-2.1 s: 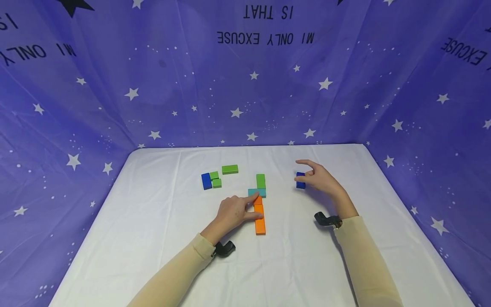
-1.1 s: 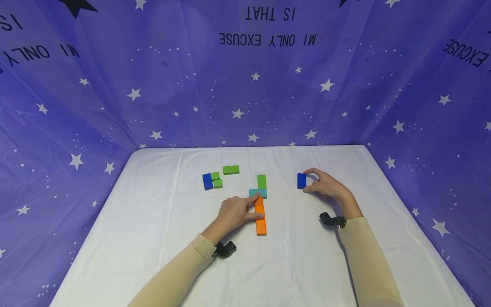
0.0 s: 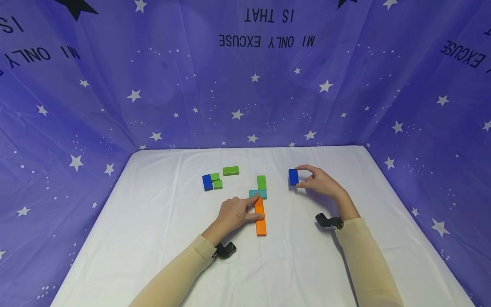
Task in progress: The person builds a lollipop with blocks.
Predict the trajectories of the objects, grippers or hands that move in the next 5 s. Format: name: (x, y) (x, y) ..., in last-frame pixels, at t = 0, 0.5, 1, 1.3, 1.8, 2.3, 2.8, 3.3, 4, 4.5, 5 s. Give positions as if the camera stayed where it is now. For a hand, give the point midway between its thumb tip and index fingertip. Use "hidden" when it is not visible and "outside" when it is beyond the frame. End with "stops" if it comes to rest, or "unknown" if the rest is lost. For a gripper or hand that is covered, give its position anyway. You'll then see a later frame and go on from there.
blue rectangular block: (293, 177) (286, 175) (279, 175) (275, 176) (271, 181) stops
right hand: (295, 178) (287, 176) (281, 175) (277, 177) (272, 182) (271, 185) (270, 184) (269, 183) (262, 193) stops

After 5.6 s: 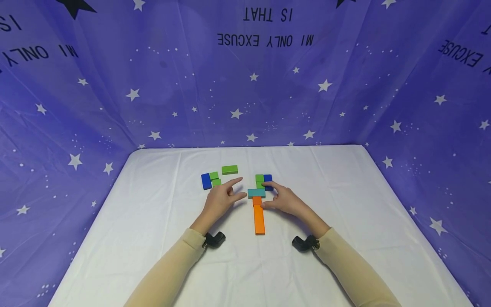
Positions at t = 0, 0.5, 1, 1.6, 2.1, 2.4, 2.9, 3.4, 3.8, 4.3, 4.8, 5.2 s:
small green square block: (216, 182) (216, 182) (216, 182) (216, 183) (217, 183) (217, 183) (227, 182) (239, 181) (248, 182) (252, 184) stops
left hand: (243, 187) (231, 183) (222, 184) (216, 184) (213, 184) (215, 184) (225, 183) (237, 182) (246, 183) (250, 185) stops

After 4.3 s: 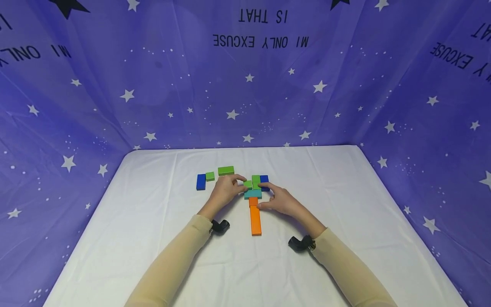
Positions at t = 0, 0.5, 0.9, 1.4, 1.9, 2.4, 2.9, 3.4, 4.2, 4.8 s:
small green square block: (209, 176) (209, 176) (209, 176) (209, 176) (210, 176) (210, 176) (210, 176) (212, 178) (220, 176) (235, 174)
left hand: (246, 186) (247, 186) (247, 186) (236, 180) (221, 175) (211, 174) (207, 176) (209, 178) (218, 176) (234, 175)

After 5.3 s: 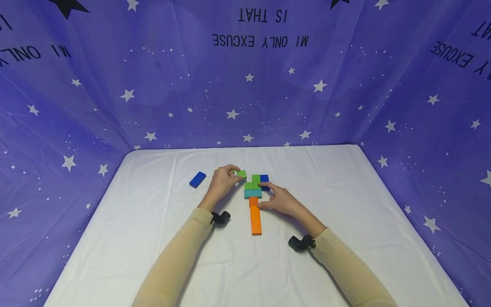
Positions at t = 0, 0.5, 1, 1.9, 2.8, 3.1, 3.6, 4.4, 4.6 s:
left hand: (240, 175) (246, 177) (247, 178) (247, 178) (227, 175) (213, 173) (196, 171) (196, 175) (199, 178)

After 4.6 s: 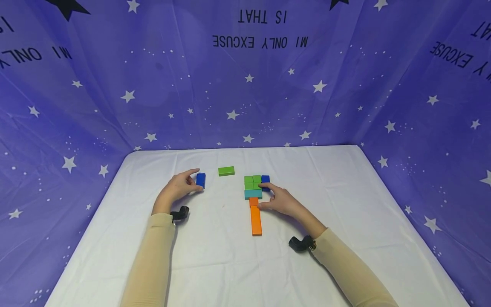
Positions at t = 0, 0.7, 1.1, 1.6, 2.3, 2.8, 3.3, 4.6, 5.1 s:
blue rectangular block: (200, 181) (201, 180) (202, 179) (211, 177) (231, 182) (236, 183) (239, 184) stops
left hand: (199, 179) (198, 182) (200, 180) (209, 178) (230, 182) (235, 184) (237, 185) (232, 178) (222, 172)

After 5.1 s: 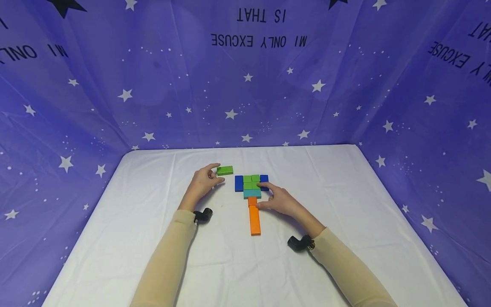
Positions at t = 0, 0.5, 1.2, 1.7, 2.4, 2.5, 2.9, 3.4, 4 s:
green rectangular block: (225, 171) (225, 171) (227, 171) (231, 165) (248, 168) (248, 169) (250, 171) stops
left hand: (221, 172) (218, 171) (219, 172) (223, 166) (239, 168) (240, 169) stops

